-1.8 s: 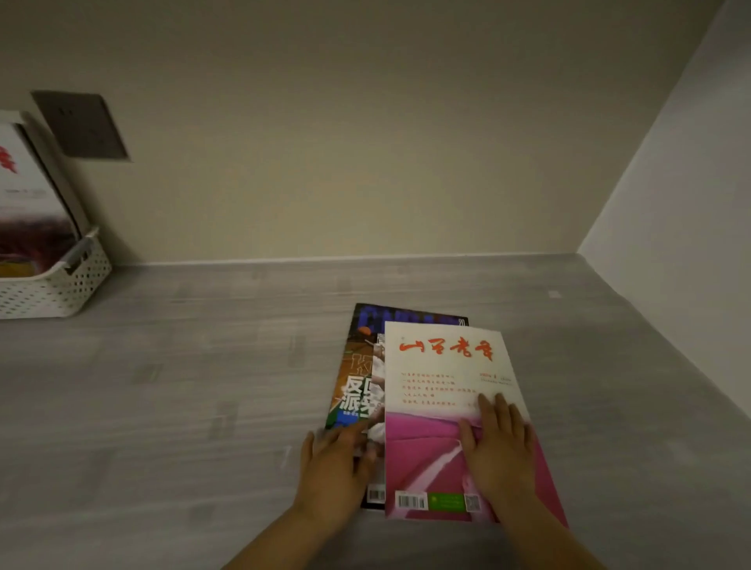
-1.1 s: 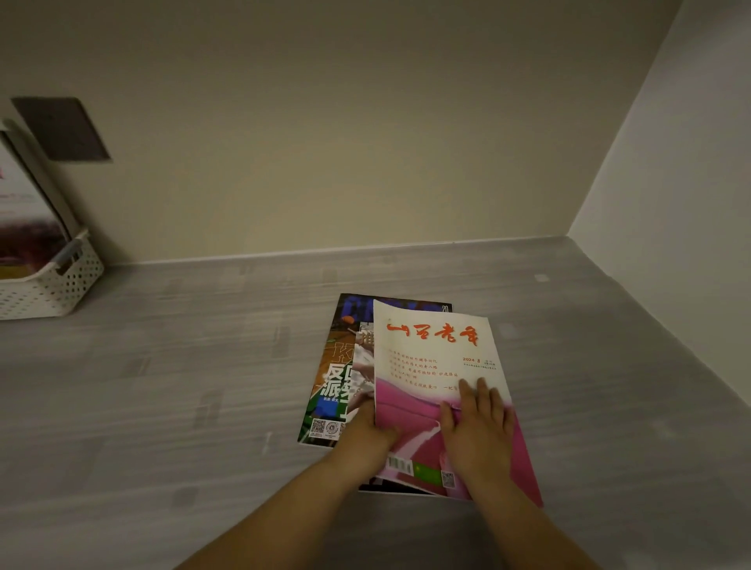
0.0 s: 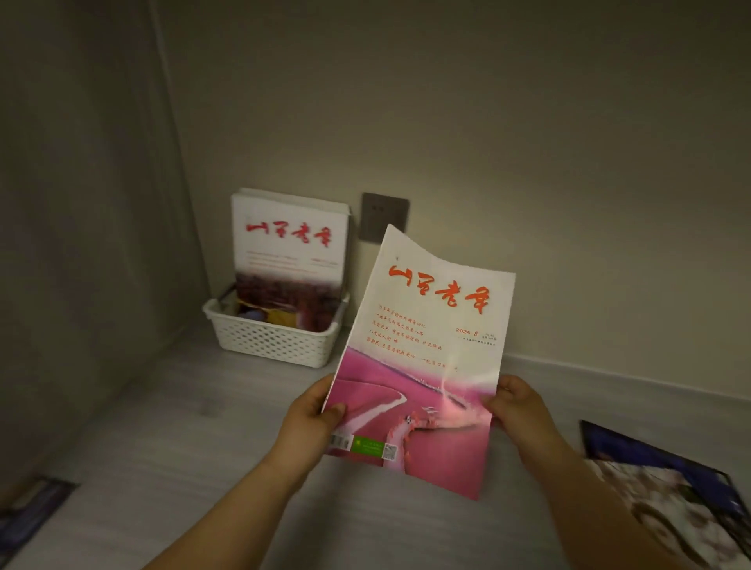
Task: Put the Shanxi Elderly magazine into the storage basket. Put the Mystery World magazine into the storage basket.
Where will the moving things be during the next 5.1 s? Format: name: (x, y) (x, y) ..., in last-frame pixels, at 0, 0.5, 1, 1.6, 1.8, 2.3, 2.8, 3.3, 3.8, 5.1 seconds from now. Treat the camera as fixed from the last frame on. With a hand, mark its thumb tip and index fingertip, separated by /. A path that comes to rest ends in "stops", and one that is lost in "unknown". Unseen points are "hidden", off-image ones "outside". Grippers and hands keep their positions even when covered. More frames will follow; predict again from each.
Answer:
pink and white Shanxi Elderly magazine: (422, 358) (302, 218) (292, 268) (300, 277) (297, 278) (285, 272) stops
Mystery World magazine with faceless woman cover: (669, 523) (669, 523) (669, 523) (669, 523) (669, 523) (669, 523) outside outside outside (305, 249)
left hand: (343, 401)/(360, 377) (227, 259)/(229, 250) (229, 287)/(235, 279) (235, 272)/(245, 260) (236, 283)/(240, 264) (315, 368)/(325, 361) outside/(555, 540) outside outside (241, 270)/(244, 261)
right hand: (478, 400)/(476, 386) (332, 265)/(329, 255) (323, 286)/(322, 283) (320, 296)/(333, 277) (317, 297)/(330, 276) (427, 367)/(431, 342) outside outside outside (323, 285)/(310, 260)

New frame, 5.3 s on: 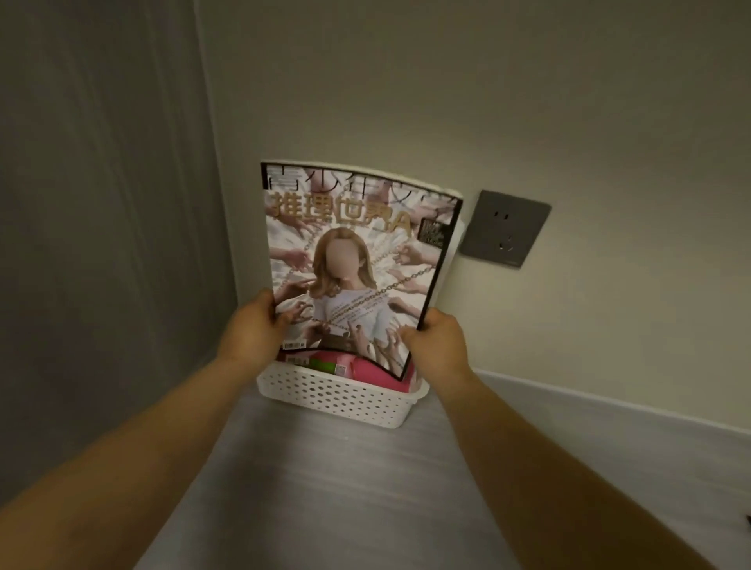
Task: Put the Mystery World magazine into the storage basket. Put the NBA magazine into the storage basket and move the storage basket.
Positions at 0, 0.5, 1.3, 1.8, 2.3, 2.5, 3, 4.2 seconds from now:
Mystery World magazine with faceless woman cover: (351, 273) (350, 309) (318, 291) stops
NBA basketball magazine: outside outside outside outside outside outside outside (418, 326)
left hand: (290, 307)/(285, 300) (285, 316)/(279, 302) (347, 421)/(358, 401) outside outside outside outside (311, 421)/(313, 400)
right hand: (406, 327)/(394, 304) (398, 343)/(388, 323) (495, 416)/(488, 384) outside outside outside outside (541, 370)/(562, 363)

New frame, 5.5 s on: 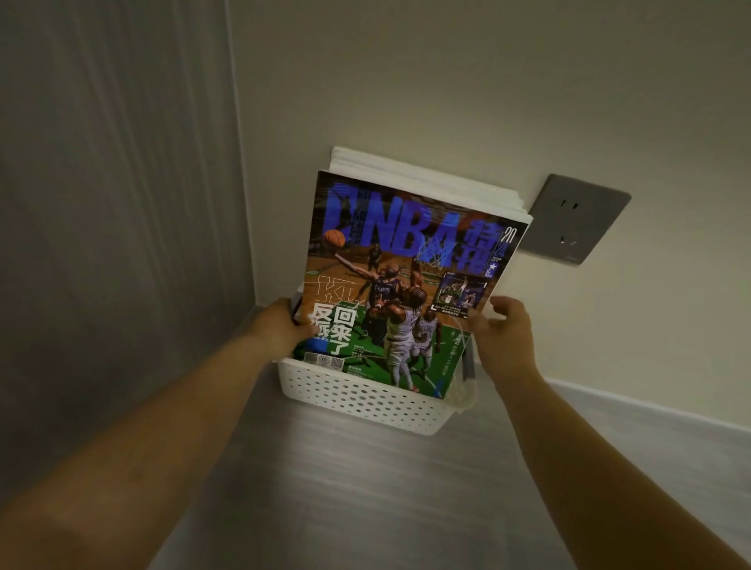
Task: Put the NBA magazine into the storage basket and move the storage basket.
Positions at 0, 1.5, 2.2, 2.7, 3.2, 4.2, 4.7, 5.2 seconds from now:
NBA basketball magazine: (397, 291) (338, 418) outside outside outside outside outside outside
white perforated storage basket: (370, 395) outside outside outside outside outside outside outside
left hand: (317, 326)/(309, 317) (198, 552)/(177, 554) unknown
right hand: (470, 306)/(485, 294) (413, 458)/(412, 413) outside outside outside outside outside outside

